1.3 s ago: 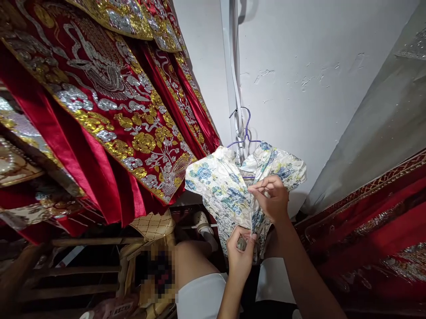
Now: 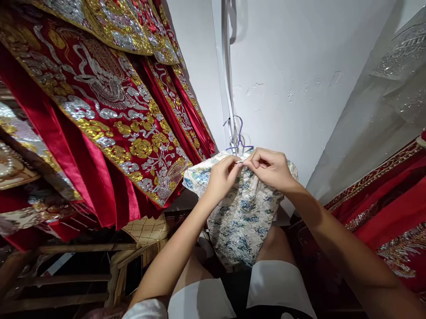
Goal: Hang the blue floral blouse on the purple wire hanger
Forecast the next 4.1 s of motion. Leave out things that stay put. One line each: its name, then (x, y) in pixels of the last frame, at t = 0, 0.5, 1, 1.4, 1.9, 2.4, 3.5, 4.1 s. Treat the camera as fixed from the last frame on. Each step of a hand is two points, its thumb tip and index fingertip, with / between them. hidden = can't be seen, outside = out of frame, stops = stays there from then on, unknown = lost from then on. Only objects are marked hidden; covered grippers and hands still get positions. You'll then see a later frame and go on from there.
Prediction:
blue floral blouse: (241, 206) (240, 199) (241, 195) (245, 208) (240, 221) (258, 248) (242, 206) (241, 209)
purple wire hanger: (238, 144) (238, 144) (238, 144) (238, 144) (238, 144) (238, 144) (253, 150) (255, 152)
left hand: (243, 164)/(244, 166) (212, 145)/(211, 153) (192, 185)/(193, 186) (211, 186)/(210, 191) (255, 215)/(262, 200) (238, 238)/(222, 245) (193, 177)/(199, 174) (188, 187)/(192, 189)
right hand: (246, 163)/(259, 171) (241, 194)/(250, 200) (236, 219)/(245, 223) (251, 244)/(245, 244) unknown

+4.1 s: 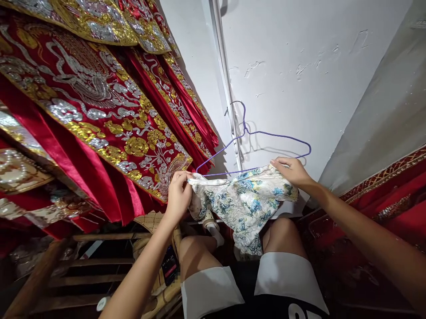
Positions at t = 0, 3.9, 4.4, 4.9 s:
blue floral blouse: (244, 204) (210, 199) (233, 207) (229, 201)
purple wire hanger: (249, 144) hidden hidden (236, 146)
right hand: (271, 162)/(277, 172) (271, 243)/(256, 212) (260, 227)/(259, 223) (250, 224)/(252, 228)

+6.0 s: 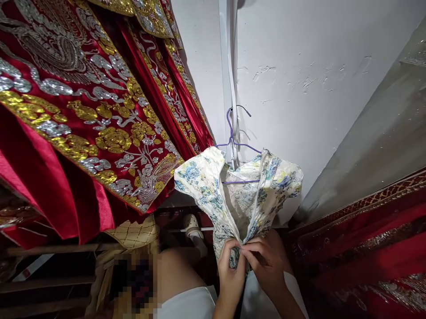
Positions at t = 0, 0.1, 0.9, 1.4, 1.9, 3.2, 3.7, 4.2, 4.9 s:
blue floral blouse: (238, 202) (239, 202) (237, 208) (240, 207) (240, 207) (236, 226) (255, 263) (248, 260) (230, 218)
left hand: (241, 249)/(242, 249) (241, 249)/(243, 253) (253, 253)/(253, 261) (234, 164)/(237, 164) (234, 158)/(234, 167) (197, 218)/(198, 221) (259, 259)/(263, 243) (226, 274)/(210, 277) (192, 198)/(189, 209)
right hand: (246, 249)/(242, 252) (246, 245)/(242, 250) (245, 159)/(241, 165) (247, 166)/(241, 170) (241, 168)/(237, 172) (254, 239)/(256, 249) (268, 233)/(235, 239) (254, 241)/(263, 246) (254, 180)/(265, 188)

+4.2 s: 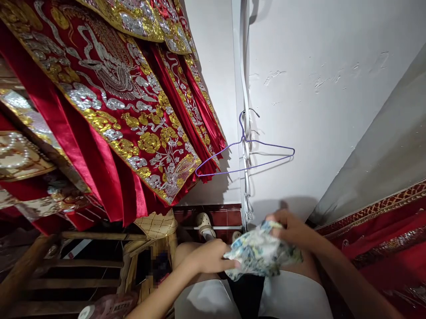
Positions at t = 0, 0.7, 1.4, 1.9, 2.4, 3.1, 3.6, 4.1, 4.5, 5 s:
blue floral blouse: (261, 252) (243, 213) (242, 209) (267, 194) (260, 201) (198, 259) (237, 199) (246, 206) (233, 203) (237, 205)
purple wire hanger: (245, 152) (245, 152) (262, 157) (249, 144) (247, 142) (181, 198) (270, 133) (249, 149) stops
left hand: (240, 264)/(224, 266) (208, 193)/(205, 203) (221, 163)/(225, 160) (213, 153)/(211, 158) (208, 157)/(208, 162) (198, 157)/(216, 172) unknown
right hand: (267, 233)/(275, 238) (266, 177)/(277, 185) (271, 188)/(269, 184) (328, 148)/(315, 168) (324, 159)/(292, 167) (244, 221)/(233, 181) (283, 174)/(290, 145) unknown

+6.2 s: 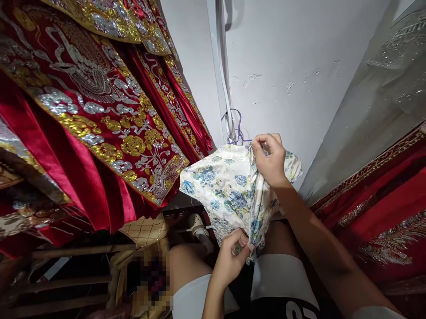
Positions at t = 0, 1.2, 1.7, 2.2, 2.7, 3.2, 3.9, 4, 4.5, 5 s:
blue floral blouse: (236, 191) (245, 184) (244, 216) (247, 240) (232, 210) (236, 203) (235, 201) (232, 206) (241, 198) (248, 198)
purple wire hanger: (238, 136) (238, 136) (238, 136) (238, 136) (238, 136) (253, 148) (253, 151) (249, 150) (233, 146) (233, 144)
left hand: (252, 243)/(247, 251) (184, 191)/(186, 194) (212, 207)/(215, 210) (259, 216)/(259, 193) (211, 226)/(200, 225) (204, 193)/(198, 195) (215, 175)/(208, 175) (212, 163)/(209, 162) (200, 152)/(199, 152) (204, 152)/(204, 152)
right hand: (253, 144)/(251, 148) (248, 206)/(247, 210) (255, 219)/(256, 230) (251, 213)/(234, 215) (240, 171)/(234, 162) (264, 173)/(271, 178) (259, 185)/(258, 186) (264, 182)/(263, 170) (279, 169)/(279, 174) (282, 162)/(271, 171)

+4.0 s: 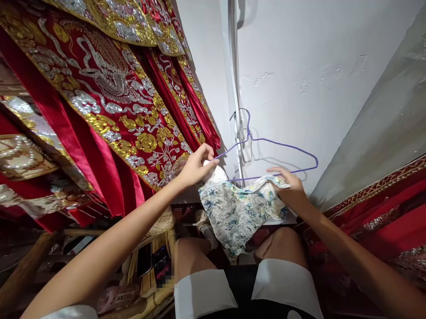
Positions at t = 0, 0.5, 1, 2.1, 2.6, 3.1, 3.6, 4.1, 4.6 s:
blue floral blouse: (236, 206) (245, 199) (253, 199) (217, 246) (229, 197) (236, 195) (239, 188) (238, 183) (238, 193)
purple wire hanger: (256, 151) (241, 145) (241, 143) hidden hidden (235, 144) stops
left hand: (219, 162)/(215, 160) (207, 150)/(207, 150) (211, 150)/(212, 151) unknown
right hand: (271, 184)/(270, 171) (287, 171)/(288, 176) (291, 164)/(279, 173) outside/(222, 231) (254, 228)/(244, 223) (254, 218)/(259, 229) (258, 219)/(258, 230) (247, 195)/(247, 204) (238, 168)/(237, 176)

